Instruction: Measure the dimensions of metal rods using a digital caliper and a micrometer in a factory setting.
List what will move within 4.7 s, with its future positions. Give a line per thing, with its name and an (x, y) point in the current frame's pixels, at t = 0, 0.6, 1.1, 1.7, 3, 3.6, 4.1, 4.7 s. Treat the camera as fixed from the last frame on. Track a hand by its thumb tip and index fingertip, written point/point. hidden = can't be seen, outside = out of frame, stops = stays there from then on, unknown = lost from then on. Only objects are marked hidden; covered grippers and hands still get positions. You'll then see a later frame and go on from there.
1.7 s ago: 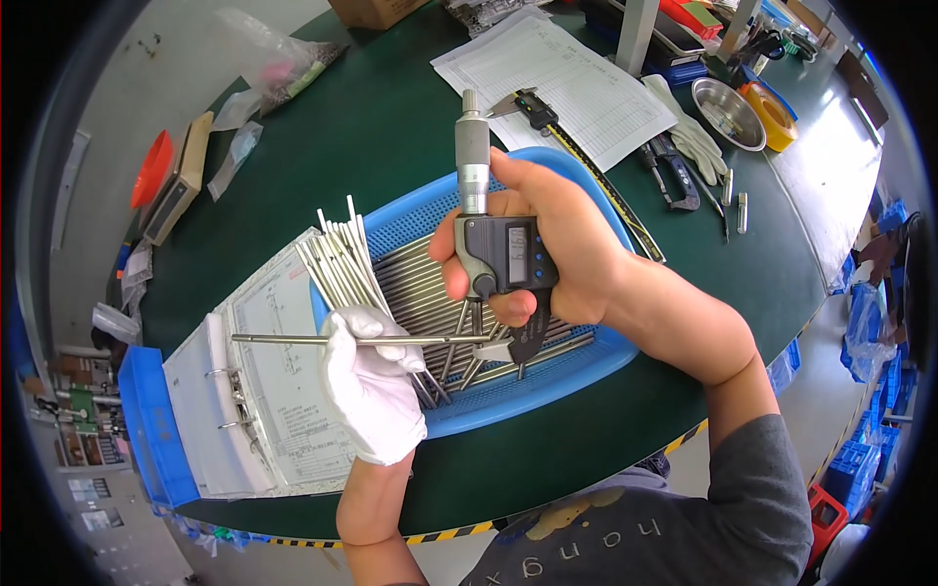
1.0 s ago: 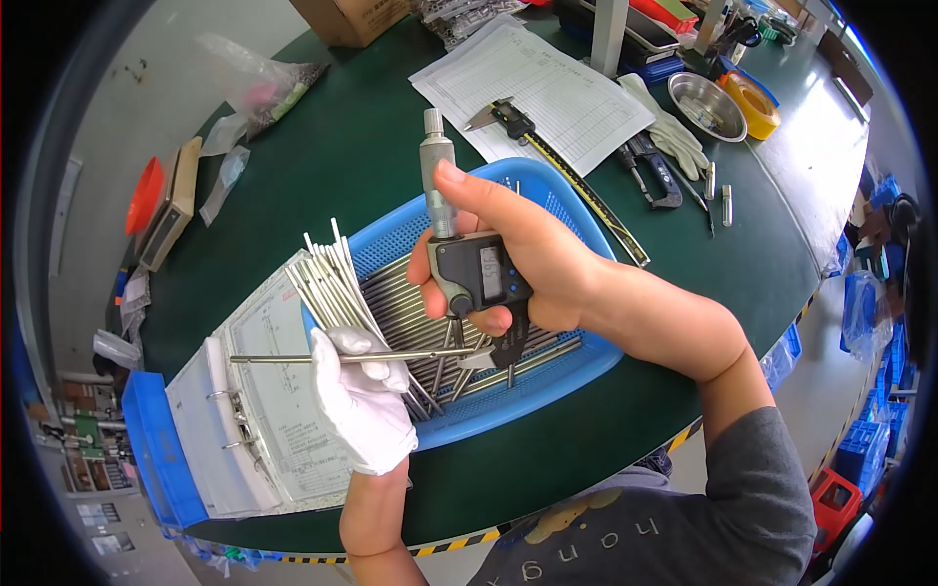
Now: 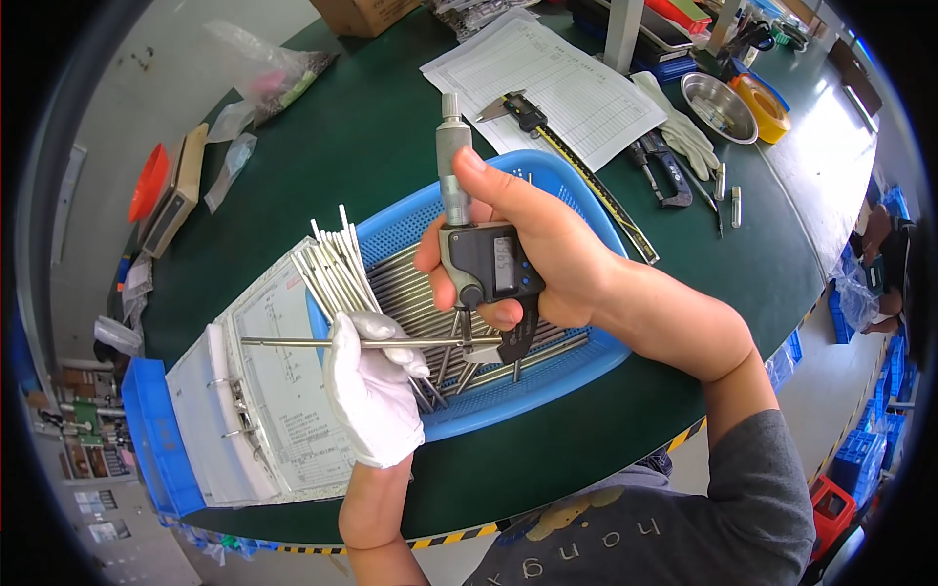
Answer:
thin steel rod: (372, 343) (388, 342) (407, 344) (412, 341) (461, 344) (479, 347) (499, 346) (517, 349)
left hand: (330, 321)/(375, 332) (347, 319)/(395, 330) (340, 319)/(390, 332) (322, 319)/(373, 329) (340, 317)/(398, 334) (326, 313)/(376, 329) (340, 315)/(393, 327) (349, 314)/(402, 328)

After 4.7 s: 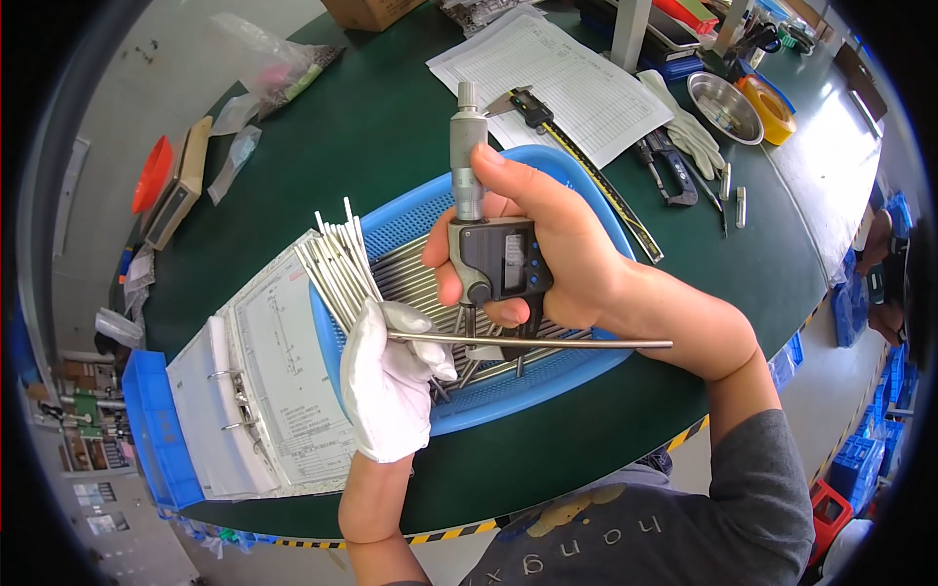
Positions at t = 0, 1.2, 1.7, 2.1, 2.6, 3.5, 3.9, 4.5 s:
digital micrometer: (494, 258) (495, 261) (491, 262) (494, 261) (488, 237) (495, 238) (501, 240) (500, 245)
thin steel rod: (522, 343) (540, 344) (534, 346) (539, 341) (531, 320) (321, 328) (381, 316) (382, 320)
left hand: (355, 305)/(408, 320) (384, 306)/(435, 329) (380, 308)/(427, 327) (384, 308)/(426, 320) (502, 335)/(505, 316) (296, 316)/(331, 314) (326, 301)/(365, 297) (325, 306)/(365, 307)
right hand: (490, 142)/(436, 262) (484, 150)/(442, 269) (497, 150)/(431, 256) (485, 151)/(438, 259) (477, 150)/(438, 234) (499, 148)/(443, 230) (511, 149)/(450, 228) (507, 139)/(447, 241)

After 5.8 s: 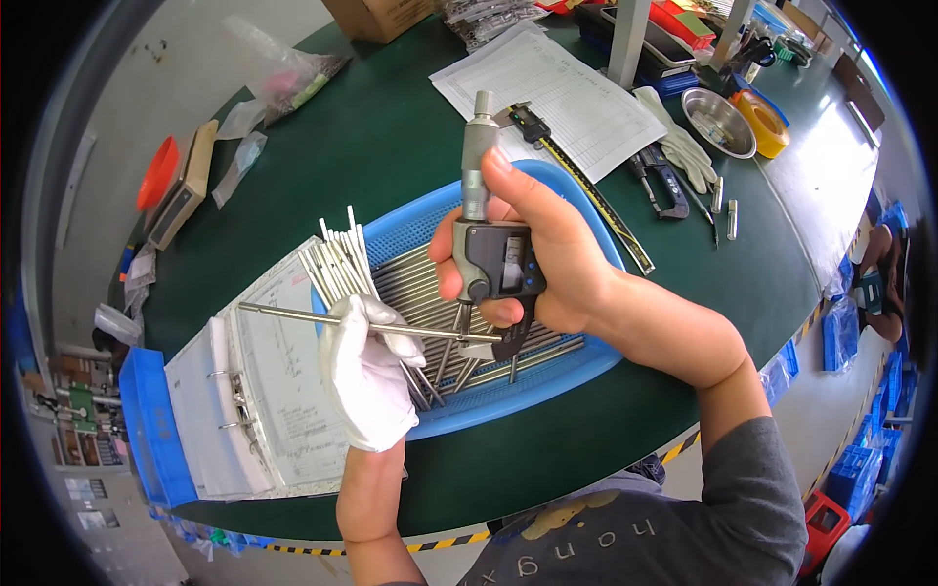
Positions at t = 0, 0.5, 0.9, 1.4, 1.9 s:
digital micrometer: (494, 259) (491, 261) (492, 262) (491, 263) (497, 234)
thin steel rod: (369, 325) (357, 328) (362, 328) (345, 328) (333, 323)
left hand: (340, 308)/(376, 316) (325, 308)/(358, 318) (323, 306)/(358, 315) (314, 308)/(348, 318) (306, 304)/(338, 316)
right hand: (499, 146)/(437, 256) (504, 151)/(434, 255) (495, 149)/(436, 262) (498, 149)/(435, 259) (513, 126)/(443, 213)

